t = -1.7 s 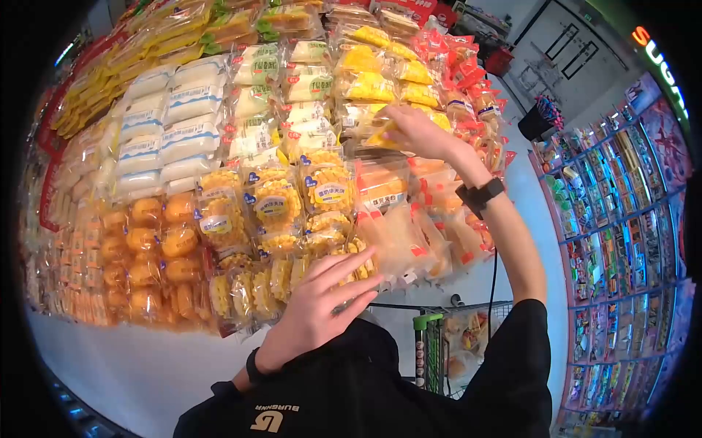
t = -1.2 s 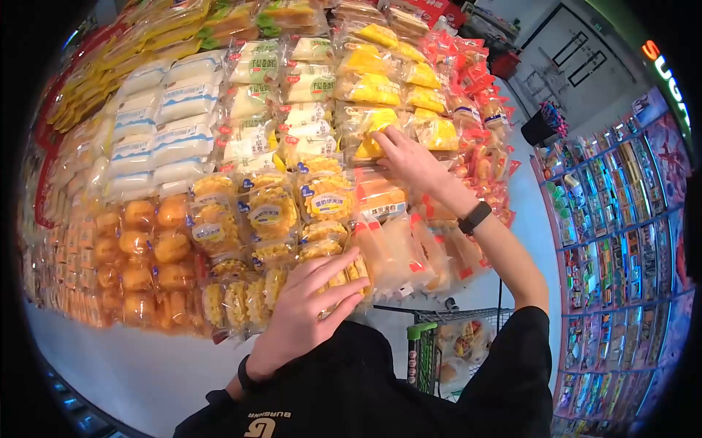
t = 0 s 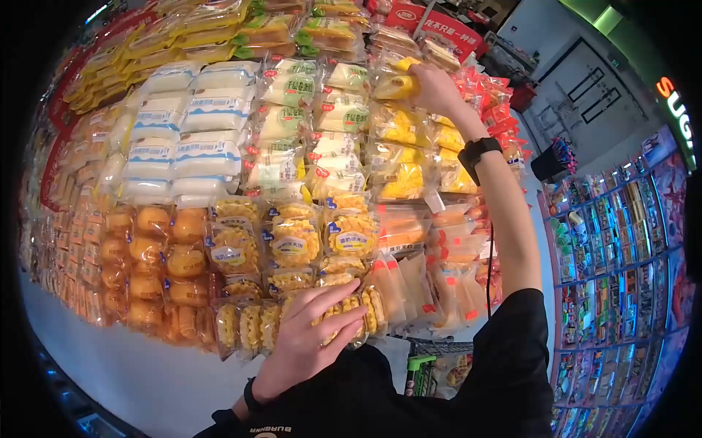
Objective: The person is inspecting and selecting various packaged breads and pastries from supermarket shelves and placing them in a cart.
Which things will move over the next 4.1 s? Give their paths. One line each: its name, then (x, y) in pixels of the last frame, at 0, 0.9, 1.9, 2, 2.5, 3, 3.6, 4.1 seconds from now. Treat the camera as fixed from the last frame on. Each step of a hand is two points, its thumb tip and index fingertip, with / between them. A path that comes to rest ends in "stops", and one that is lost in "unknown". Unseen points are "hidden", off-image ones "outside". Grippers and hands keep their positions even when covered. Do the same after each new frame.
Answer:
yellow wrapped triangular sandwich: (396, 85) (380, 309) (430, 330) (431, 329) (371, 327) (423, 253) (418, 89) (410, 102)
left hand: (354, 325)/(364, 309) (371, 330)/(373, 308) (389, 347)/(405, 336) (389, 347)/(404, 336) (385, 342)/(374, 309) (370, 320)/(371, 297) (338, 313)/(346, 306) (316, 298)/(320, 291)
right hand: (412, 96)/(411, 72) (408, 294)/(396, 268) (450, 307)/(432, 308) (459, 307)/(430, 306) (394, 333)/(406, 298) (424, 274)/(444, 234) (438, 98)/(438, 76) (414, 71)/(415, 45)

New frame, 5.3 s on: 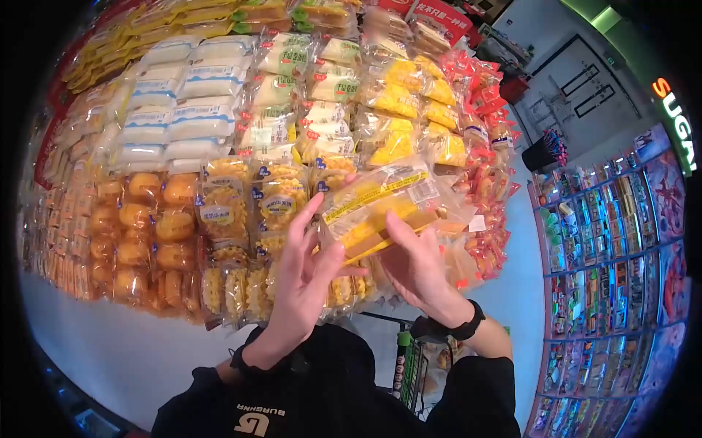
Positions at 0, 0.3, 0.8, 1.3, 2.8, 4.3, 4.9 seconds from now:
yellow wrapped triangular sandwich: (381, 208) (384, 237) (385, 244) (400, 182) (400, 47) stops
yellow wrapped triangular sandwich: (440, 92) (440, 92) (440, 92) (440, 92) (433, 87) (397, 212) (455, 165)
left hand: (333, 243)/(323, 198) (345, 252)/(335, 208) (336, 249)/(333, 210) (347, 268)/(356, 234) (315, 221)/(316, 193) (351, 233)/(361, 192) (351, 236)/(358, 210)
right hand: (392, 209)/(367, 179) (446, 227)/(391, 205) (387, 273)/(374, 229) (389, 227)/(413, 152) (442, 100)/(438, 73) (395, 234)/(389, 196) (458, 165)/(445, 151)

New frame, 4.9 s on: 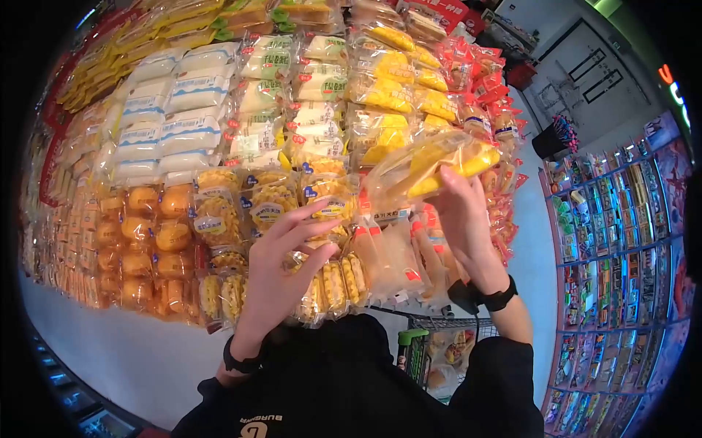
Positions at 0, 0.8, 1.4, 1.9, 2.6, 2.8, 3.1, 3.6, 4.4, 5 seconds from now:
yellow wrapped triangular sandwich: (441, 166) (437, 85) stops
yellow wrapped triangular sandwich: (423, 57) (423, 57) (420, 53) (423, 52) (456, 41) (461, 48) (364, 134) (347, 188) (331, 196) (309, 234)
left hand: (330, 248)/(335, 221) (294, 242)/(298, 221) (300, 233)/(301, 213) (304, 233)/(303, 213) (308, 235)/(310, 213) (317, 236)/(315, 209) (328, 227)/(303, 175) (302, 220)/(312, 176) (340, 240)/(312, 185) (313, 252)/(295, 229)
right hand: (442, 169)/(431, 152) (448, 92)/(436, 74) (417, 68)/(416, 40) (421, 66)/(416, 42) (473, 48)/(467, 34) (473, 61)/(472, 44) (385, 151)/(380, 127) (353, 233)/(358, 202) (345, 217)/(348, 170) (435, 41)/(442, 46)

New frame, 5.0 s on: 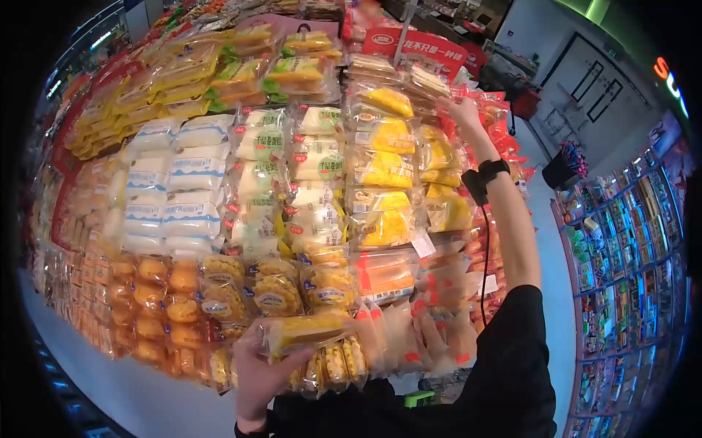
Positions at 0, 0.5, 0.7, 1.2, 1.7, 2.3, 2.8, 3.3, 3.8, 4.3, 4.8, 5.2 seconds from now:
yellow wrapped triangular sandwich: (307, 332) (303, 326) (309, 321) (437, 139) (428, 123) (435, 126) stops
yellow wrapped triangular sandwich: (385, 171) (385, 171) (385, 171) (385, 171) (385, 171) (373, 170) (377, 161) (327, 272) (332, 314) (321, 317) (339, 316) (370, 224)
left hand: (310, 351)/(293, 328) (304, 346)/(280, 320) (313, 345)/(282, 313) (295, 342)/(291, 316) (273, 347)/(283, 337) (288, 357)/(289, 344) (285, 368)/(285, 356) (332, 366)/(309, 317) (333, 369)/(304, 320) (330, 372)/(289, 311) (337, 376)/(305, 318) (334, 378)/(333, 343)
right hand: (436, 98)/(443, 100) (422, 90)/(428, 86) (360, 281)/(340, 238) (445, 157)/(444, 128) (444, 134)/(429, 115) (377, 191)/(376, 156) (393, 155)/(398, 137) (337, 282)/(350, 238) (337, 359)/(341, 293) (332, 358)/(329, 287) (337, 357)/(336, 281) (373, 259)/(379, 193)

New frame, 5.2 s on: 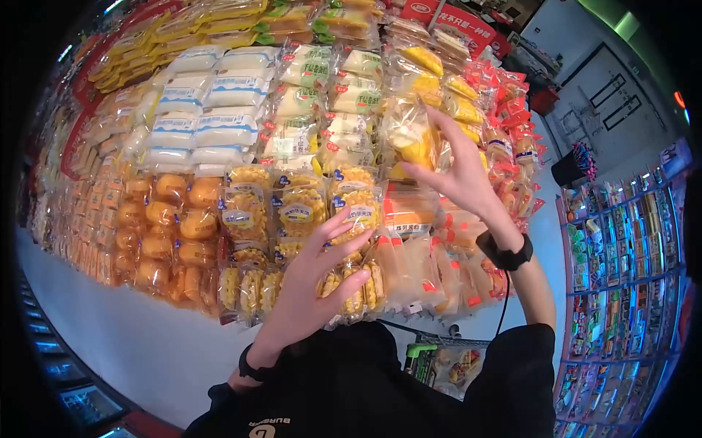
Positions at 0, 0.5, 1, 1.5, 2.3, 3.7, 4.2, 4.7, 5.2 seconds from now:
yellow wrapped triangular sandwich: (410, 137) (412, 116) (419, 117) stops
wire shopping cart with green trim: (452, 367) (452, 367) (452, 367) (452, 367) (459, 397) (464, 411) (477, 392) (478, 393) (469, 400)
left hand: (366, 278)/(372, 234) (341, 274)/(350, 237) (341, 281)/(356, 273) (368, 318)/(385, 316) (399, 376)/(414, 368) (435, 392)/(441, 383) (435, 387)/(440, 380) (437, 385)/(443, 378) (429, 386)/(439, 376)
right hand: (412, 166)/(423, 108) (410, 125)/(404, 99) (411, 264)/(404, 251) outside (401, 402)/(413, 388) (438, 389)/(437, 390) (419, 385)/(426, 387) (415, 384)/(415, 386) (439, 398)/(442, 396)

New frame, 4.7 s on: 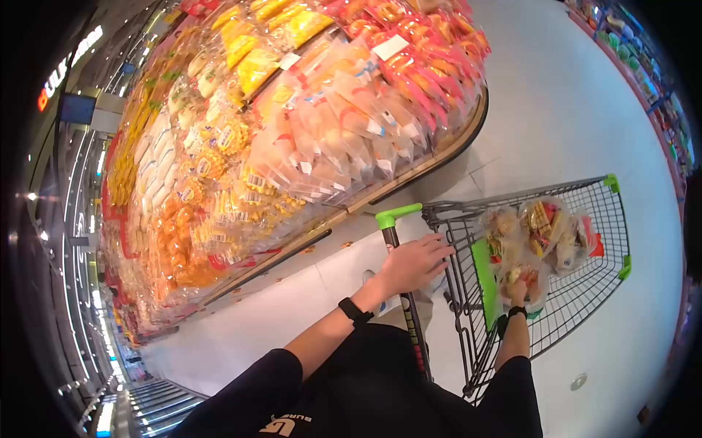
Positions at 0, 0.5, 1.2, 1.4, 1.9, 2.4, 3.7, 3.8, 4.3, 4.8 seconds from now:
wire shopping cart with green trim: (526, 263) (505, 280) (466, 289) (451, 290) (267, 322) (267, 322) (417, 315) (419, 314) (392, 307) (380, 295)
pale green wrapped layer cake: (523, 285) (519, 287) (418, 278) (379, 283) (249, 270) (198, 251) (190, 252) (188, 252) (186, 247) (181, 247)
left hand: (446, 264)/(452, 251) (439, 270)/(448, 250) (422, 295)/(434, 265) (407, 305)/(422, 276) (220, 300)/(242, 266) (197, 260)/(202, 236) (177, 233)/(197, 240) (175, 232)/(194, 240) (176, 225)/(189, 237) (168, 230)/(186, 232)
right hand: (504, 281)/(508, 283) (525, 290)/(529, 287) (439, 293)/(442, 302) (398, 299)/(401, 307) (252, 274)/(255, 283) (196, 260)/(199, 230) (343, 298)/(357, 297) (345, 297)/(356, 294) (326, 281)/(335, 271) (314, 272)/(322, 254)

